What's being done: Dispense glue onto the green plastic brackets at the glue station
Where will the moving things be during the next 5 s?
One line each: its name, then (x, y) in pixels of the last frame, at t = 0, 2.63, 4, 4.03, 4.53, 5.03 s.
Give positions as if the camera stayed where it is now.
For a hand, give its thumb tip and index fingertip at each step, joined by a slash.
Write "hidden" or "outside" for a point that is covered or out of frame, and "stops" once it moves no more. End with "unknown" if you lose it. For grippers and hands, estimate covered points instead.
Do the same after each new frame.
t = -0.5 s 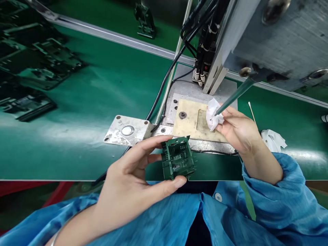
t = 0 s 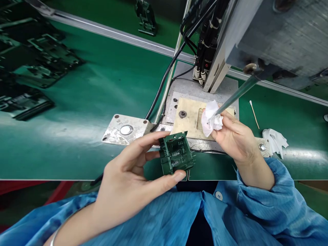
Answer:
green plastic bracket: (176, 154) (208, 199) (196, 173) (196, 171) (203, 180) (213, 188)
white wiping cloth: (211, 119) (204, 200) (229, 206) (236, 207) (252, 200) (264, 216)
right hand: (220, 115)/(212, 108) (207, 235)/(200, 229) (228, 205)/(217, 203) (231, 205)/(221, 203) (245, 194)/(246, 195) (248, 208)/(244, 210)

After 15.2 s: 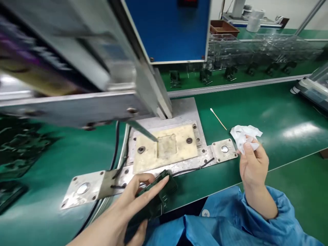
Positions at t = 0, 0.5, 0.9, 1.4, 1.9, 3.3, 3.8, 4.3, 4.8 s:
white wiping cloth: (246, 142) (243, 159) (251, 165) (249, 156) (215, 192) (194, 194) (233, 161) (256, 140) (245, 135)
green plastic bracket: (138, 194) (158, 197) (164, 164) (165, 143) stops
right hand: (246, 141)/(245, 137) (250, 161)/(244, 152) (253, 166)/(248, 159) (250, 161)/(249, 150) (221, 190)/(215, 178) (184, 228)/(189, 183) unknown

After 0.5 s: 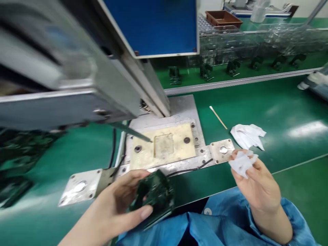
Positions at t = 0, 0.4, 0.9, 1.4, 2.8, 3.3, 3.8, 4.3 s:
white wiping cloth: (242, 163) (252, 169) (250, 160) (209, 199) (189, 198) (232, 163) (259, 141) (247, 136)
green plastic bracket: (154, 198) (160, 165) (162, 143) stops
left hand: (154, 200)/(153, 179) (161, 166)/(159, 150) (163, 153)/(159, 131) (172, 219)/(176, 204) unknown
right hand: (250, 166)/(244, 156) (254, 171)/(249, 162) (250, 165)/(250, 153) (216, 197)/(210, 183) (175, 235)/(185, 185) unknown

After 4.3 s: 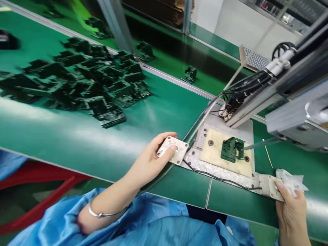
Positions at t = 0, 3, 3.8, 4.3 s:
white wiping cloth: (293, 183) (293, 188) (299, 187) (299, 188)
right hand: (276, 182)/(285, 185) (289, 184)/(286, 186) (292, 186)/(294, 186) (292, 185)/(294, 185)

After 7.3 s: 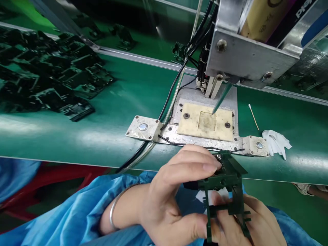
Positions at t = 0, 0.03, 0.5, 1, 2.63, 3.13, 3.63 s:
white wiping cloth: hidden hidden (205, 197) (202, 202) (273, 145) (270, 138) (276, 146)
green plastic bracket: (224, 191) (224, 190) (229, 191) (220, 185) hidden hidden hidden
left hand: (224, 245)/(210, 172) (226, 245)/(211, 173) (215, 209)/(210, 174) (223, 228)/(212, 162) unknown

